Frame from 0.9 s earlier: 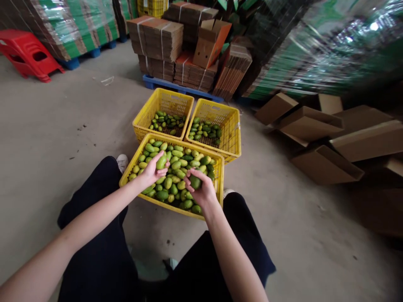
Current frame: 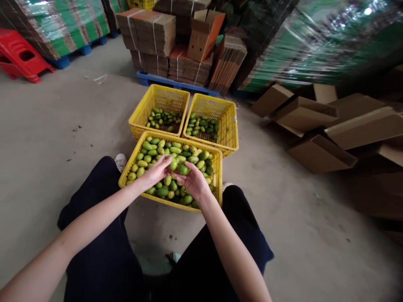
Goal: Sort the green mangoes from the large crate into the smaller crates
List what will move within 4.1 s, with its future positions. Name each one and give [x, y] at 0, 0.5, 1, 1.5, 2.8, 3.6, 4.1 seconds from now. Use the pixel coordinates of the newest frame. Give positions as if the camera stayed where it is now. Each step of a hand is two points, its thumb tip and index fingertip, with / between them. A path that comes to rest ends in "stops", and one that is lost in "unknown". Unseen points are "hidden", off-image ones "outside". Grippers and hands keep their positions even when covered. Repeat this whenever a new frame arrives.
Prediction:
light green oval mango: [173, 164] [173, 164] [162, 160] [159, 163] [171, 164] [174, 158] [174, 152]
dark green round mango: [183, 169] [187, 166] [189, 167] [190, 173] [187, 168] [187, 165] [194, 157]
left hand: [174, 158]/[174, 159] [178, 170]/[174, 160] [164, 152]/[170, 154] [162, 155]/[166, 157] [170, 152]/[176, 146] [170, 155]/[174, 150] [182, 155]/[176, 139]
right hand: [182, 163]/[181, 164] [184, 170]/[186, 161] [191, 160]/[186, 159] [189, 161]/[184, 165] [192, 155]/[191, 158] [191, 162]/[192, 156] [190, 158]/[203, 144]

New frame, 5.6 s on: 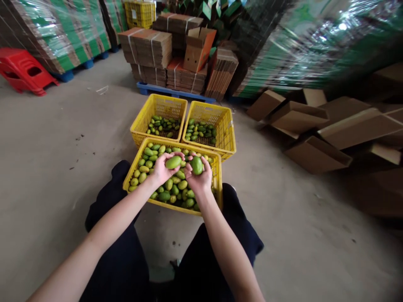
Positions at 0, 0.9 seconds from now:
left hand: [174, 153]/[180, 154] [168, 153]/[170, 150]

